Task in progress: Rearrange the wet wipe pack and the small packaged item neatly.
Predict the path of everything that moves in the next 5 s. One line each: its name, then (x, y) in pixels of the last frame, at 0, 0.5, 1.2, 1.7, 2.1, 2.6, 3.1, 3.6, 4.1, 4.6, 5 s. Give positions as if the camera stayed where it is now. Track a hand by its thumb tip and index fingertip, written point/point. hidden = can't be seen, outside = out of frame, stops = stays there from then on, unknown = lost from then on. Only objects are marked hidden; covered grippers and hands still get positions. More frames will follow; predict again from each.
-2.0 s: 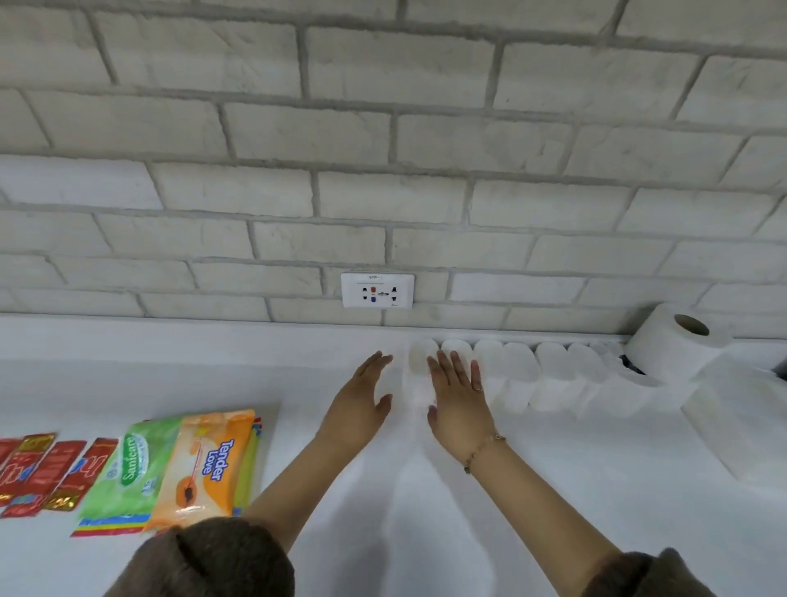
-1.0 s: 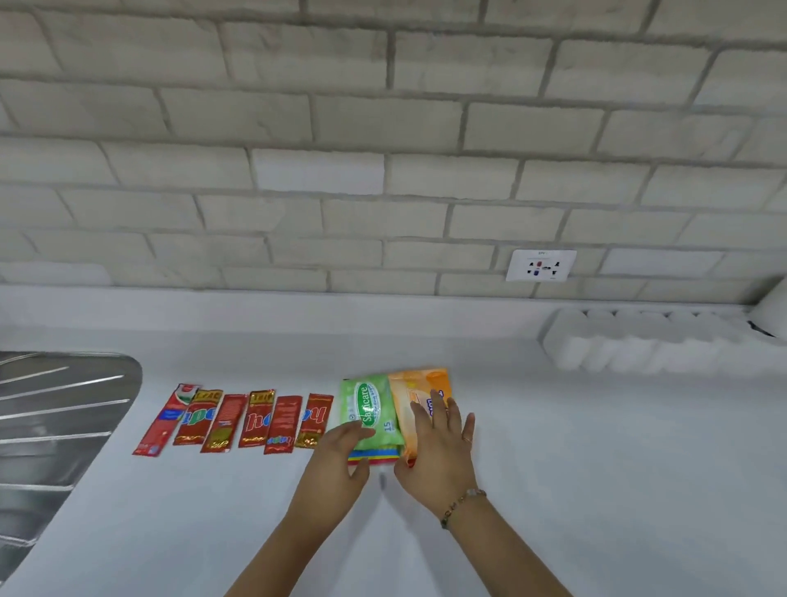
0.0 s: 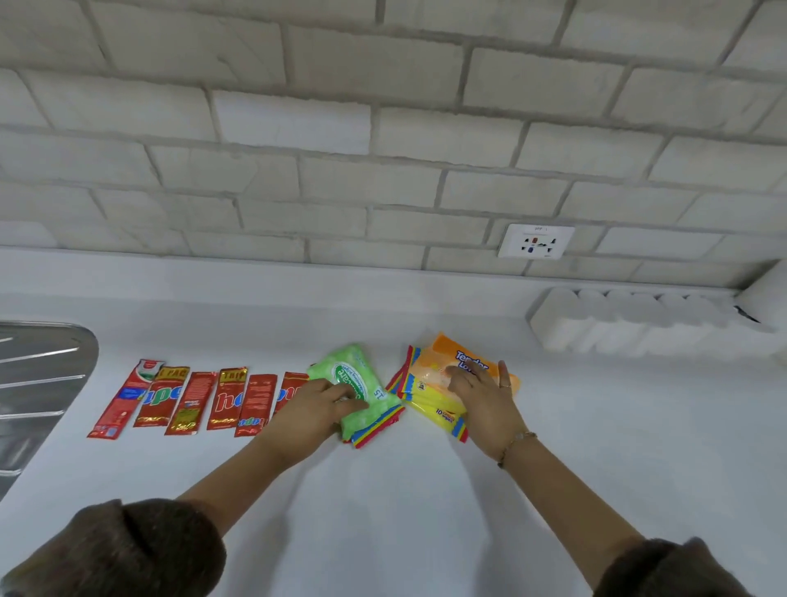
orange Tender Love wipe pack stack: (457, 379) (460, 376) (494, 329) (503, 327) (501, 326) (482, 324) (492, 323) (503, 325) stops
green Sanicare wipe pack stack: (355, 390) (363, 385) (391, 353) (393, 351) (389, 349) (389, 349) (389, 349) (389, 349) (389, 347) (398, 343) (417, 322)
left hand: (326, 442)/(361, 412) (348, 430)/(372, 395) (385, 393)/(405, 363) (385, 381)/(400, 354) (474, 343)/(463, 328) (458, 334)/(458, 318) (475, 350)/(471, 316) (477, 344)/(471, 306) (352, 369)/(368, 361) (344, 368)/(361, 357) (363, 359)/(378, 350)
right hand: (484, 428)/(453, 390) (432, 416)/(434, 375) (514, 346)/(483, 314) (480, 360)/(456, 342) (529, 332)/(537, 328) (488, 336)/(498, 325) (518, 334)/(516, 319) (526, 345)/(540, 325) (385, 379)/(386, 345) (395, 364)/(372, 329) (434, 338)/(389, 311)

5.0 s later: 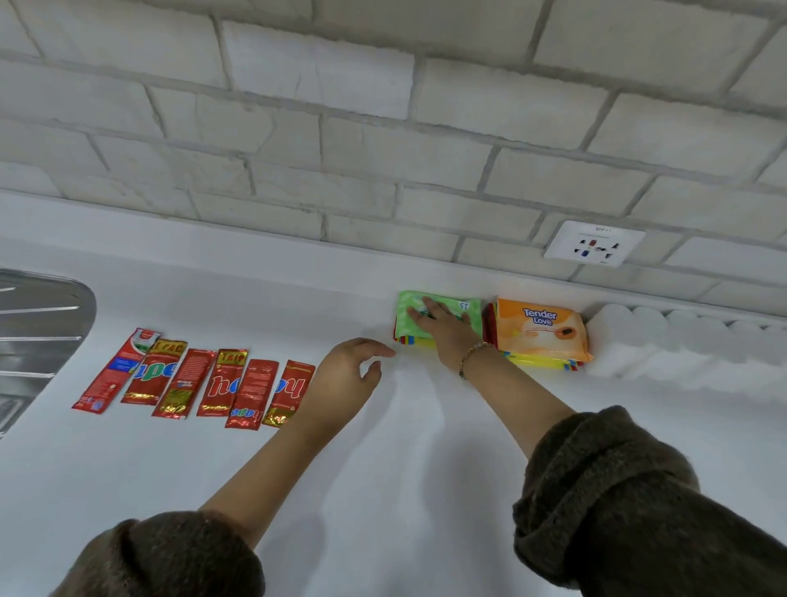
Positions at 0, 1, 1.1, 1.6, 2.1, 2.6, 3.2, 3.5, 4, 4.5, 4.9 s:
red sachet with gold end: (289, 394) (289, 394) (289, 394) (307, 377) (375, 327) (380, 319) stops
plain red sachet: (252, 394) (252, 394) (252, 394) (267, 378) (342, 328) (357, 317) stops
red sachet with gold TRIP label: (223, 382) (223, 382) (223, 382) (223, 382) (223, 382) (223, 382) (221, 382) (223, 379) (283, 347) (330, 317) (335, 311)
red sachet with gold patch: (184, 383) (184, 383) (184, 383) (184, 383) (184, 383) (184, 383) (192, 380) (194, 382) (248, 349) (310, 316) (317, 310)
left hand: (373, 360)/(392, 353) (237, 443)/(246, 418) (227, 448)/(241, 416) (248, 425)/(263, 384) (330, 366)/(339, 334) (340, 353)/(353, 322) (163, 398)/(183, 381) (152, 442)/(172, 420) (225, 380)/(240, 349) (293, 343)/(304, 316) (298, 341)/(308, 311)
right hand: (456, 341)/(410, 305) (278, 443)/(289, 397) (259, 444)/(272, 403) (261, 425)/(295, 384) (336, 364)/(367, 334) (349, 358)/(376, 323) (197, 420)/(216, 371) (174, 435)/(194, 382) (240, 389)/(260, 350) (291, 352)/(312, 318) (298, 345)/(318, 309)

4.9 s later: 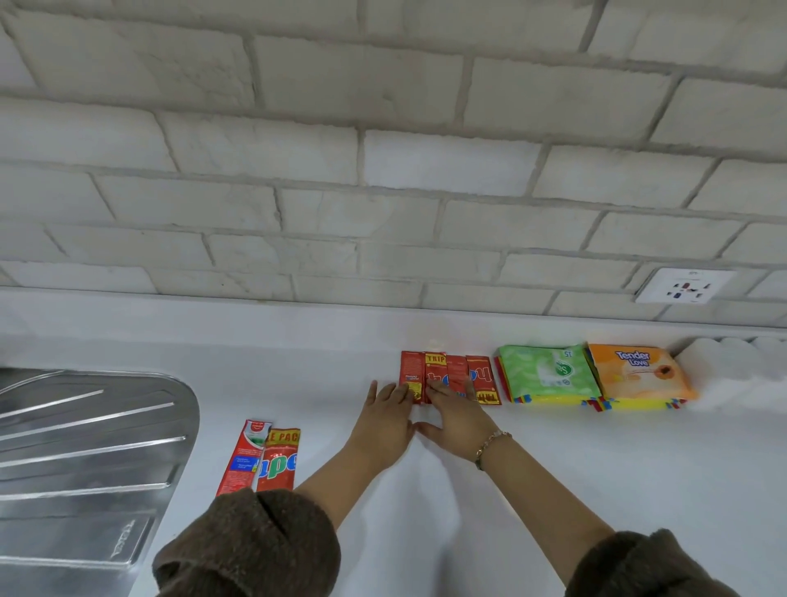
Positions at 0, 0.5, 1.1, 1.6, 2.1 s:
red sachet with gold PAC label: (279, 460) (283, 474) (287, 457) (364, 407) (389, 379)
red and blue toothpaste sachet: (243, 460) (244, 450) (258, 452) (333, 400) (362, 378)
left hand: (412, 414)/(413, 379) (300, 444)/(305, 432) (241, 510)/(248, 508) (334, 448)/(340, 405) (372, 421)/(373, 384)
right hand: (414, 417)/(421, 377) (339, 464)/(345, 420) (272, 511)/(279, 460) (354, 445)/(360, 408) (383, 410)/(387, 381)

